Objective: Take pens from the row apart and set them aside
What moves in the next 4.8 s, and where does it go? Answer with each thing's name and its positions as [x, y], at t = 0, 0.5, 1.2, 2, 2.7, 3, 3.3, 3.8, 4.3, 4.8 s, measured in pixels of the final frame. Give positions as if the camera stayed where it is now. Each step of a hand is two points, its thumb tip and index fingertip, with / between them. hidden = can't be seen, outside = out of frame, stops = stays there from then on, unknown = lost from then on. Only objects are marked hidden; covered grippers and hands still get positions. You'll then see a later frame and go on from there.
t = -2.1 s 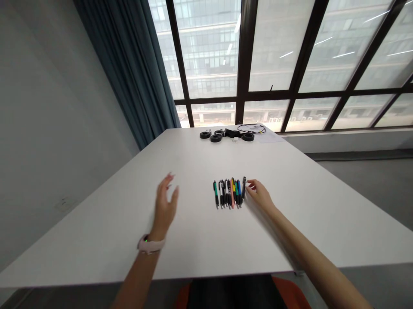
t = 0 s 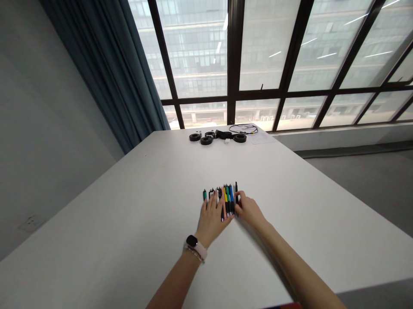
black pen barrel: [237, 194] [234, 191] [240, 192] [234, 194] [235, 195] [231, 195] [225, 194] [219, 197] [222, 197] [224, 195]
teal pen with black grip: [205, 198] [205, 198] [205, 198] [204, 198] [204, 197] [207, 195] [203, 194] [195, 197] stops
white pen with black grip: [210, 196] [210, 196] [210, 196] [209, 196] [209, 195] [210, 193] [206, 193] [198, 195] stops
black click pen: hidden hidden hidden [212, 194] [212, 193] [209, 193] [206, 193] [201, 192] stops
white pen with black clip: hidden hidden hidden [214, 193] [214, 193] [212, 193] [209, 193] [205, 192] stops
black patterned pen: hidden hidden hidden [218, 192] [218, 193] [215, 193] [212, 193] [207, 193] [206, 188] [208, 189]
pink pen: [224, 202] [224, 202] [224, 202] [223, 199] [223, 199] [222, 196] [219, 195] [211, 198] [210, 189] [211, 188]
yellow pen with black grip: [226, 201] [226, 201] [226, 201] [226, 201] [227, 198] [225, 194] [221, 193] [214, 196] [213, 188] [214, 187]
green pen with black grip: [229, 200] [229, 200] [229, 200] [229, 200] [230, 194] [227, 192] [223, 192] [215, 192] [215, 188] [216, 187]
blue pen with black grip: [232, 199] [232, 199] [232, 199] [232, 199] [233, 194] [229, 194] [224, 191] [218, 193] [218, 189] [219, 189]
left hand: [231, 215]/[225, 195] [231, 216]/[226, 194] [230, 213]/[227, 197] [228, 216]/[226, 199] [225, 215]/[223, 198] [222, 215]/[222, 198] [215, 214]/[217, 198] [205, 215]/[208, 199] [221, 206]/[222, 192] [220, 206]/[221, 194]
right hand: [239, 205]/[235, 197] [236, 205]/[231, 203] [240, 200]/[237, 197] [236, 201]/[234, 199] [228, 208]/[228, 195] [225, 207]/[222, 193] [217, 208]/[215, 193] [207, 212]/[211, 194] [227, 202]/[225, 193] [226, 204]/[222, 198]

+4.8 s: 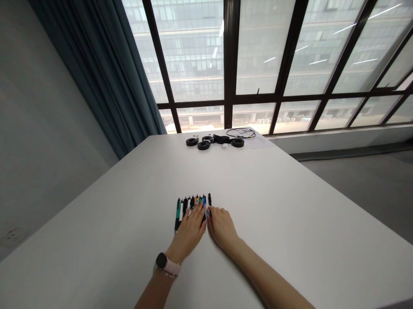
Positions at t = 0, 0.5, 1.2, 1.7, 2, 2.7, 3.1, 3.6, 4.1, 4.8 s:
black pen barrel: [210, 208] [211, 207] [219, 203] [223, 207] stops
left hand: [206, 221]/[208, 207] [204, 219]/[207, 206] [210, 223]/[207, 226] [211, 223]/[209, 227] [209, 223]/[208, 228] [204, 219]/[206, 226] [208, 221]/[208, 221] [207, 220]/[208, 216] [209, 222]/[208, 223] [212, 225]/[209, 220]
right hand: [211, 218]/[208, 212] [214, 216]/[210, 208] [212, 212]/[213, 206] [213, 208]/[220, 217] [213, 209]/[218, 219] [213, 210]/[211, 215] [214, 207]/[212, 213] stops

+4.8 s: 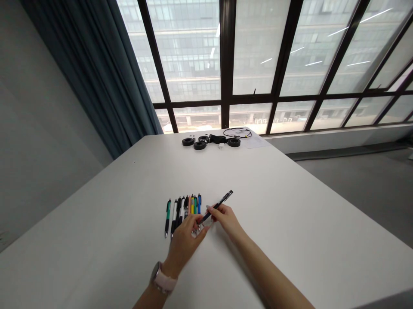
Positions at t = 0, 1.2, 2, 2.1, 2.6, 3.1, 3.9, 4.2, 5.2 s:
black pen barrel: [218, 204] [221, 208] [221, 209] [222, 208] [221, 208] [222, 202] [223, 201] stops
left hand: [205, 224]/[202, 220] [202, 223]/[202, 231] [199, 223]/[201, 234] [200, 223]/[201, 232] [205, 225]/[203, 227] [203, 227]/[203, 231] [205, 225]/[203, 227] [204, 225]/[204, 227] [206, 230]/[207, 235]
right hand: [207, 207]/[208, 212] [209, 204]/[209, 213] [210, 208]/[210, 212] [211, 207]/[211, 212] [209, 205]/[210, 212] [213, 202]/[214, 206] [214, 202]/[216, 205] [214, 203]/[216, 205] [218, 197]/[218, 204]

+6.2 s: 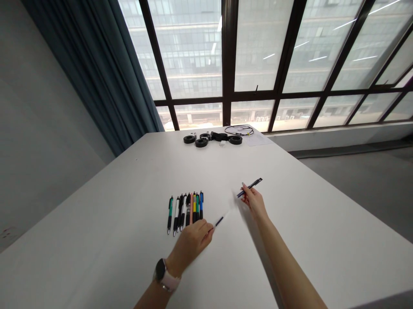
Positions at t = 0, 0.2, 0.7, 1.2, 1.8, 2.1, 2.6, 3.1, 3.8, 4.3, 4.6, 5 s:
black pen barrel: [250, 187] [244, 189] [238, 194] [237, 196] [234, 200] [234, 200] [235, 197] [233, 198] stops
thin ink refill: [221, 220] [221, 220] [220, 221] [220, 221] [220, 220] [220, 220] [221, 221] [220, 220] [219, 218] [215, 219] [215, 213] [223, 202]
right hand: [243, 183]/[242, 190] [239, 185]/[240, 196] [237, 197]/[242, 204] [237, 196]/[242, 198] [240, 198]/[242, 201] [237, 199]/[241, 202] [236, 197]/[239, 199] [234, 197]/[238, 202] [233, 196]/[236, 200] [212, 212]/[217, 227] [212, 214]/[217, 227] [222, 202]/[223, 212]

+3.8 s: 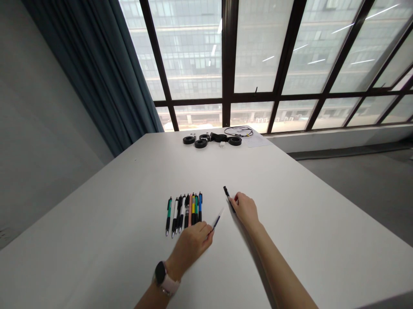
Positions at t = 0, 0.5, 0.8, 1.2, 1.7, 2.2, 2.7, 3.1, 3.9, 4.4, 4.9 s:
thin ink refill: [217, 220] [213, 221] [214, 214] [222, 204] [234, 197] stops
right hand: [232, 197]/[235, 202] [211, 213]/[216, 229] [211, 215]/[215, 229] [221, 203]/[222, 213] [237, 199]/[240, 204] [237, 200]/[240, 205] stops

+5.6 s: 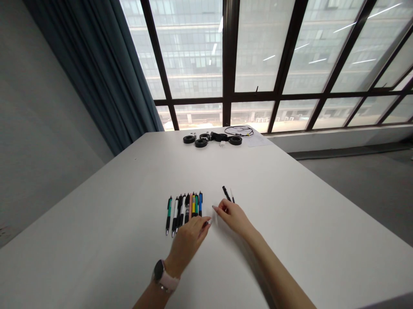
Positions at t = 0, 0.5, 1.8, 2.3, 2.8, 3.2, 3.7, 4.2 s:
left hand: [208, 226]/[211, 221] [207, 223]/[204, 211] [207, 224]/[208, 221] [207, 224]/[208, 224] [205, 222]/[205, 229] stops
right hand: [215, 207]/[220, 214] [210, 211]/[212, 215] [210, 213]/[212, 220] [209, 214]/[211, 222] [208, 216]/[209, 225] [208, 215]/[209, 221] [207, 212]/[210, 222] [205, 216]/[209, 221]

